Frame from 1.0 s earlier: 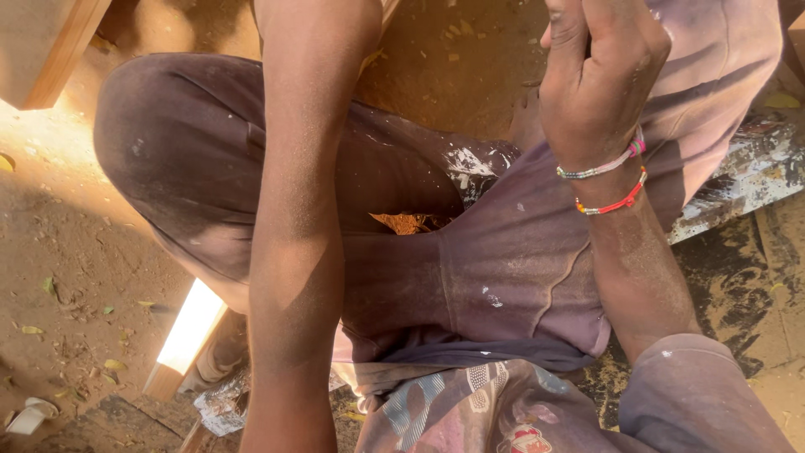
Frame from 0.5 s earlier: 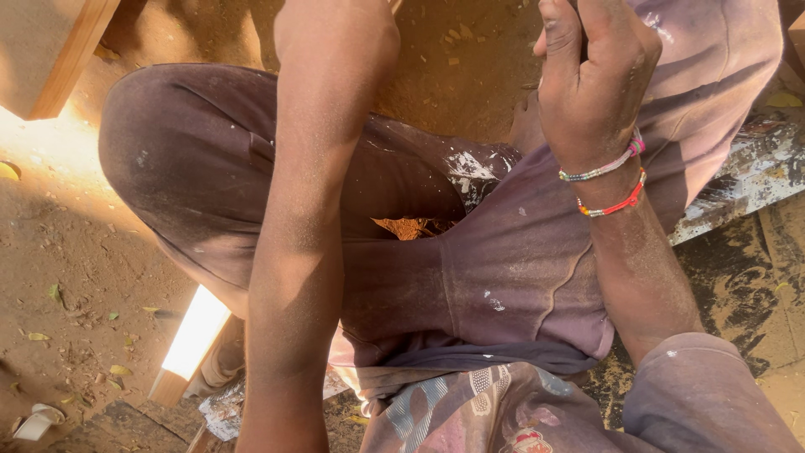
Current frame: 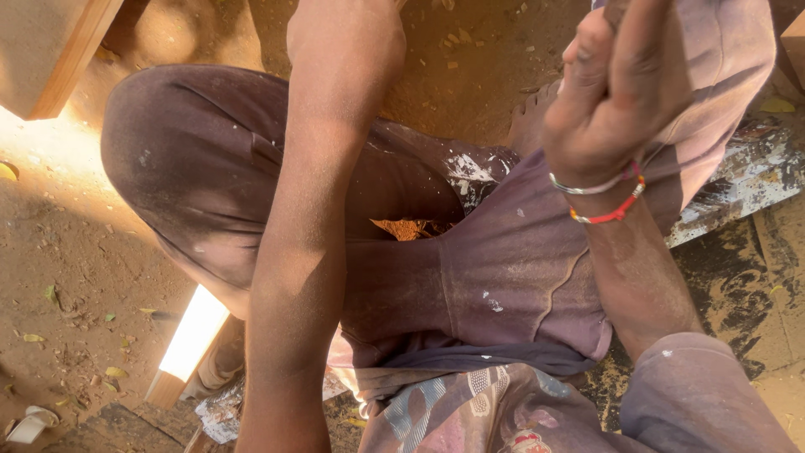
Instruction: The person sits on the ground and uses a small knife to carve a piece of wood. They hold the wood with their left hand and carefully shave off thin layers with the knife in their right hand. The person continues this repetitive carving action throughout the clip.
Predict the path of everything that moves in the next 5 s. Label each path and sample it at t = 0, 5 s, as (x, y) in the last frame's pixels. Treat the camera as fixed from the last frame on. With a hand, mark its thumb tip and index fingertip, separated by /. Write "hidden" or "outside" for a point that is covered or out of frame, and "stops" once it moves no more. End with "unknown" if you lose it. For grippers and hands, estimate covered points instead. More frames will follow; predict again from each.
right hand: (553, 13)/outside (584, 47)/outside

